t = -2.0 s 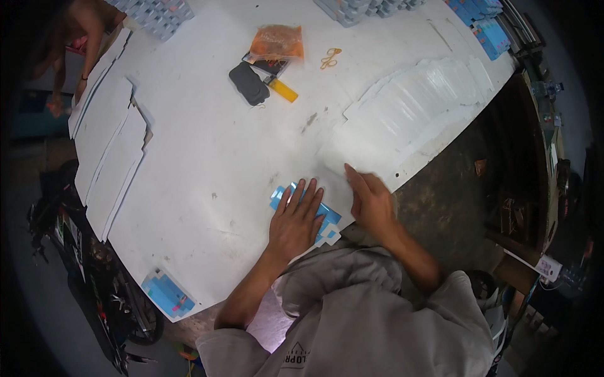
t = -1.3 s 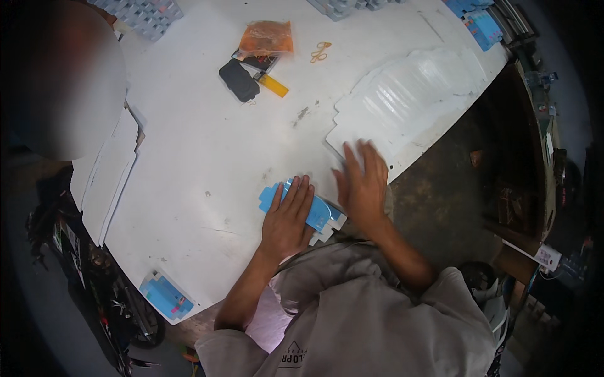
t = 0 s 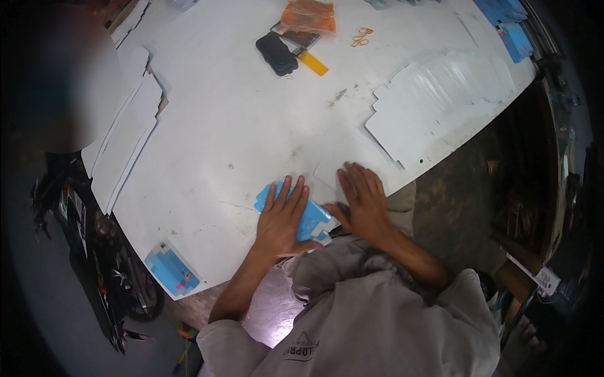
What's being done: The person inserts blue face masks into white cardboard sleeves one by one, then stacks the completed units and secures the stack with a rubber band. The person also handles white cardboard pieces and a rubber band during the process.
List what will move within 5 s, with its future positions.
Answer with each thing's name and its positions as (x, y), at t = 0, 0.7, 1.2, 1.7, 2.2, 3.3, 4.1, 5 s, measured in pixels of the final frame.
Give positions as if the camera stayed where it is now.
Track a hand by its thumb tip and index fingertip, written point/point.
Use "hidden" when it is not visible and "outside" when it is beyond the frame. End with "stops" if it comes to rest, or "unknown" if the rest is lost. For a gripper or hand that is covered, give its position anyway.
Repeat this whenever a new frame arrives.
stack of folded blue cartons: (294, 212) (325, 186) (318, 195) (315, 196) (329, 189) (333, 186) (330, 190) (306, 197)
blue and white carton: hidden hidden (370, 143) (355, 159) hidden hidden hidden hidden
blue and white carton: hidden hidden hidden hidden hidden (413, 113) (386, 144) hidden
left hand: (318, 225)/(307, 185) (347, 204)/(346, 165) (341, 198)/(338, 168) (334, 194)/(331, 165) (347, 196)/(349, 166) (356, 202)/(360, 168) (352, 196)/(357, 169) (331, 203)/(327, 176)
right hand: (346, 189)/(342, 170) (384, 159)/(387, 136) (368, 177)/(364, 151) (357, 167)/(358, 145) (375, 163)/(380, 138) (405, 131)/(411, 109) (395, 163)/(397, 143) (364, 173)/(365, 149)

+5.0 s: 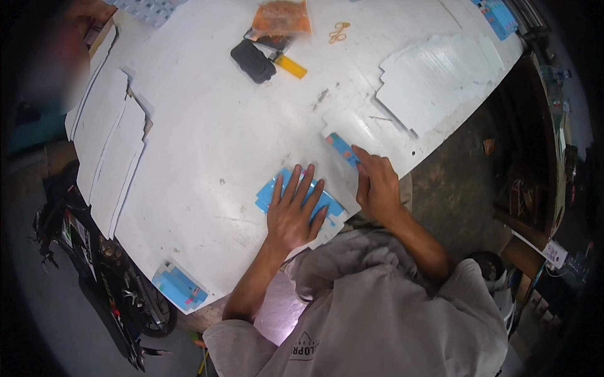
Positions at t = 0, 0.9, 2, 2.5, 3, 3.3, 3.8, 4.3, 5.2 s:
stack of folded blue cartons: (300, 204) (322, 191) (303, 205) (302, 202) (301, 199) (307, 195) (307, 190) (315, 189) (317, 192)
blue and white carton: hidden (390, 171) (401, 194) (393, 203) (446, 194) (339, 176) hidden hidden hidden
left hand: (326, 206)/(319, 180) (350, 192)/(348, 168) (321, 202)/(318, 178) (321, 202)/(319, 177) (332, 208)/(326, 175) (337, 195)/(331, 163) (333, 196)/(336, 162) (342, 185)/(345, 154) (341, 193)/(350, 165)
right hand: (356, 173)/(354, 149) (375, 172)/(381, 156) (404, 191)/(413, 174) (378, 209)/(408, 183) (458, 212)/(455, 196) (358, 189)/(349, 158) (346, 182)/(345, 171) (368, 153)/(368, 136) (368, 173)/(369, 160)

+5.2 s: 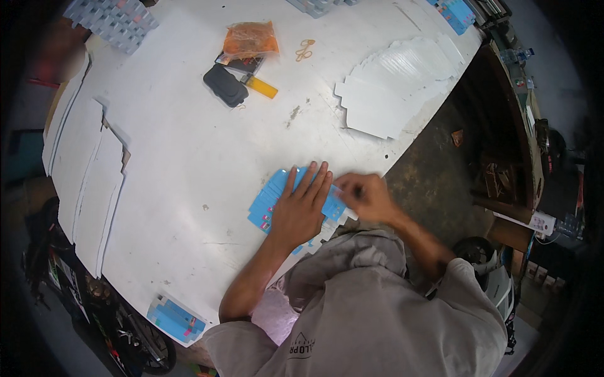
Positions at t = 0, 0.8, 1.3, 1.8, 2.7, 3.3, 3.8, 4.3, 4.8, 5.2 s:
left hand: (322, 205)/(327, 177) (332, 210)/(332, 178) (333, 205)/(333, 174) (330, 202)/(335, 172) (334, 206)/(333, 172) (335, 197)/(332, 166) (340, 199)/(339, 171) (341, 200)/(343, 173) (343, 198)/(345, 168) (343, 197)/(345, 168)
right hand: (346, 182)/(345, 169) (373, 138)/(372, 121) (354, 165)/(353, 146) (343, 181)/(339, 166) (343, 180)/(339, 177) (354, 154)/(353, 137) (350, 198)/(347, 189) (297, 283)/(285, 264) (385, 172)/(385, 161) (307, 270)/(297, 253)

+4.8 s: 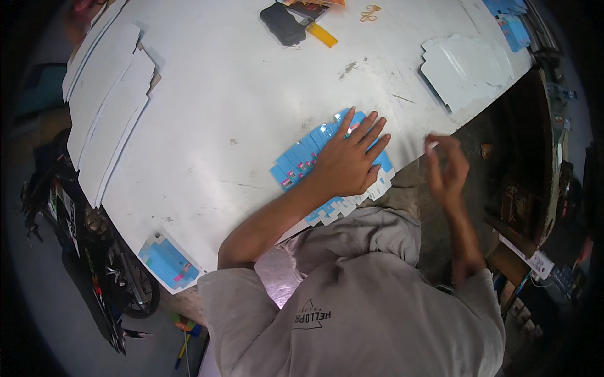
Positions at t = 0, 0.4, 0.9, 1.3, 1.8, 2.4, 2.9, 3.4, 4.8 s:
stack of folded blue cartons: (332, 168) (333, 164) (335, 166) (339, 156) (330, 162) (334, 162) (333, 161) (333, 164) (332, 167)
blue and white carton: hidden hidden (303, 203) (363, 219) (397, 164) (409, 159) (446, 33) (396, 1) (396, 1)
left hand: (378, 167)/(386, 137) (378, 166)/(386, 136) (381, 161)/(386, 132) (379, 163)/(386, 133) (373, 166)/(379, 137) (373, 164)/(368, 146) (377, 163)/(381, 135) stops
right hand: (427, 151)/(429, 140) (323, 233)/(317, 213) (337, 245)/(324, 229) (381, 228)/(376, 212) (425, 172)/(414, 163) (437, 148)/(423, 148) (460, 48)/(462, 35) (408, 124)/(415, 107) (404, 125)/(405, 106)

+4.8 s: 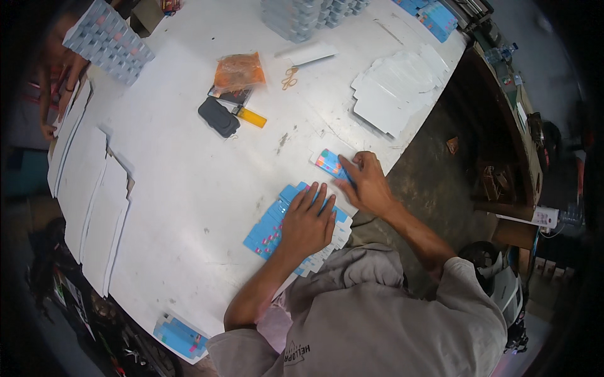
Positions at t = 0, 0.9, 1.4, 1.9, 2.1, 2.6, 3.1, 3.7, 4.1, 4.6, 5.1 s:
stack of folded blue cartons: (295, 229) (293, 227) (295, 229) (297, 227) (291, 232) (292, 227) (293, 226) (292, 231) (288, 235) (290, 233) (282, 238)
blue and white carton: hidden hidden hidden hidden (357, 140) (315, 191) hidden hidden hidden hidden hidden
blue and white carton: hidden hidden hidden hidden hidden (382, 103) (327, 190) hidden hidden hidden hidden
blue and white carton: hidden hidden hidden hidden hidden hidden hidden (384, 103) (364, 140) hidden hidden
right hand: (349, 171)/(344, 154) (345, 188)/(341, 180) (354, 163)/(353, 143) (369, 137)/(367, 124) (365, 141)/(361, 127) (373, 123)/(378, 112) (345, 185)/(340, 177) (381, 131)/(381, 116) (374, 144)/(369, 130) (353, 176)/(353, 166) (356, 173)/(355, 155)

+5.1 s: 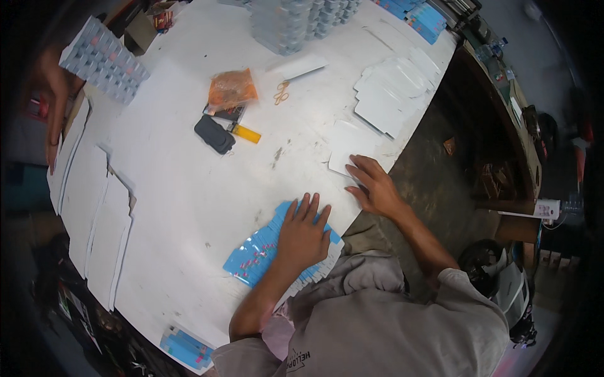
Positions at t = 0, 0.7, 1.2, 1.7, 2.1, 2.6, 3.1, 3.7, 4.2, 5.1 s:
blue and white carton: hidden hidden hidden (341, 173) (326, 216) hidden hidden hidden hidden hidden
blue and white carton: hidden hidden hidden hidden hidden (342, 167) (320, 209) hidden hidden hidden
blue and white carton: hidden hidden hidden hidden hidden (378, 130) (377, 131) (354, 158) (345, 167) hidden
blue and white carton: hidden hidden hidden hidden hidden hidden hidden hidden (389, 95) (371, 113)
left hand: (327, 228)/(326, 206) (332, 230)/(324, 198) (323, 230)/(326, 197) (324, 227)/(327, 193) (333, 231)/(327, 199) (328, 223)/(327, 199) (330, 228)/(324, 196) (324, 233)/(323, 195) (328, 221)/(321, 199) (319, 232)/(332, 198)
right hand: (352, 183)/(350, 164) (370, 141)/(368, 127) (340, 196)/(339, 186) (350, 188)/(346, 176) (360, 164)/(358, 149) (351, 171)/(347, 153) (354, 166)/(354, 153) (342, 196)/(339, 189) (344, 182)/(349, 158) (368, 128)/(366, 116)

